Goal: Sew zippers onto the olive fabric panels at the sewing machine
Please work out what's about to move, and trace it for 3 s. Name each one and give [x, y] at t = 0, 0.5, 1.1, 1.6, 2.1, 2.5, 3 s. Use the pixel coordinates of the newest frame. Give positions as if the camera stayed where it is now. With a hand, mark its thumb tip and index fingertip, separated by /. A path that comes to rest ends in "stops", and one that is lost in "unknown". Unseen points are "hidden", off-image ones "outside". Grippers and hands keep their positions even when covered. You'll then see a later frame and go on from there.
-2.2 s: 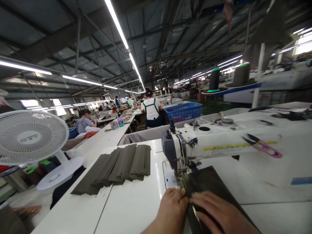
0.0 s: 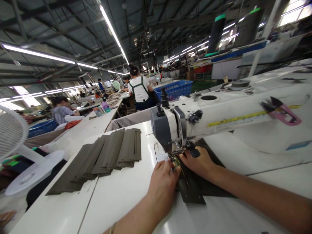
olive fabric panel with zipper: [201, 177] [196, 169] [198, 160] [197, 160] [198, 156] [195, 156] [194, 155]
left hand: [177, 177]/[182, 170] [183, 180]/[182, 178] [175, 166]/[176, 167] [178, 175]/[179, 175] [177, 166]/[178, 166] [177, 169]/[178, 169] [175, 167]/[177, 166]
right hand: [182, 153]/[183, 158] [196, 196]/[182, 174] [189, 176]/[177, 159] [192, 175]/[180, 170] [188, 166]/[175, 163] [189, 164]/[175, 162] [184, 161]/[176, 165]

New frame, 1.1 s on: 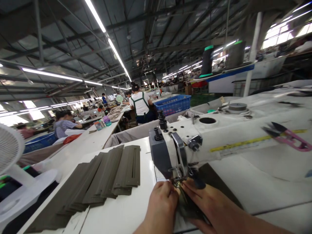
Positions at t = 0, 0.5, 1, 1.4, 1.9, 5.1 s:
olive fabric panel with zipper: [205, 189] [204, 189] [205, 183] [201, 183] [200, 182] [224, 220]
left hand: [179, 195]/[180, 196] [183, 209]/[184, 208] [181, 197]/[182, 195] [181, 200]/[183, 199] [179, 196]/[181, 196] [176, 204]/[178, 195]
right hand: [196, 210]/[181, 187] [200, 210]/[185, 202] [194, 197]/[178, 192] [195, 195]/[179, 191] [189, 189]/[180, 193] [210, 175]/[216, 180]

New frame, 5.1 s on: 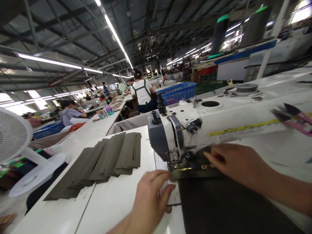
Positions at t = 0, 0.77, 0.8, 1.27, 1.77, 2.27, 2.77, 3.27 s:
olive fabric panel with zipper: [214, 195] [213, 198] [213, 198] [209, 196] [205, 187] [201, 177] [203, 179] [205, 183]
left hand: [171, 182]/[173, 175] [176, 177]/[179, 179] [176, 177]/[179, 179] [176, 175]/[178, 176] [172, 170]/[176, 175] [171, 173]/[171, 178] [172, 172]/[173, 176] [173, 174]/[175, 176]
right hand: [206, 158]/[211, 163] [186, 174]/[178, 176] [186, 173]/[178, 177] [184, 171]/[175, 174] [180, 168]/[171, 169] [182, 168]/[172, 169] [183, 168]/[173, 170] [183, 169]/[175, 174]

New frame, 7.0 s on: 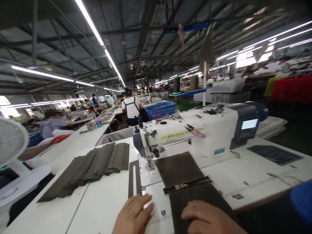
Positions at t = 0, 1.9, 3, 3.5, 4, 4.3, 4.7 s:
slotted olive fabric strip: [135, 181] [135, 181] [135, 181] [135, 181] [135, 181] [143, 200] [139, 212]

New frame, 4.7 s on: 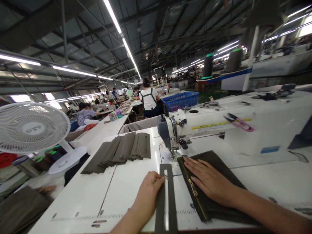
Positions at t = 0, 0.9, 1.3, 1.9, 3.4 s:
olive fabric panel with zipper: [212, 185] [207, 179] [210, 175] [211, 176] [197, 162]
slotted olive fabric strip: [166, 198] [187, 180] [183, 170] [186, 169] [181, 162]
left hand: [160, 189]/[167, 181] [181, 178]/[183, 175] [176, 178]/[181, 174] [176, 174]/[181, 173] [174, 166]/[178, 165]
right hand: [192, 179]/[183, 165] [194, 183]/[179, 166] [184, 176]/[179, 164] [186, 174]/[183, 163] [189, 170]/[176, 162]

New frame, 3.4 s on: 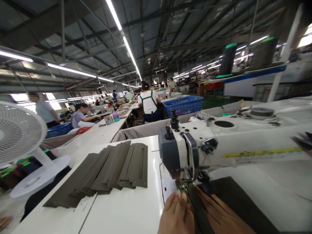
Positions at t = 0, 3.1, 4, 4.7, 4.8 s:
olive fabric panel with zipper: [224, 208] [220, 195] [223, 208] stops
slotted olive fabric strip: [196, 208] [188, 196] [198, 211] [201, 211] [201, 211]
left hand: [183, 208]/[189, 206] [184, 209]/[189, 201] [197, 213]/[194, 216] [196, 222]/[199, 224] [195, 222]/[199, 224]

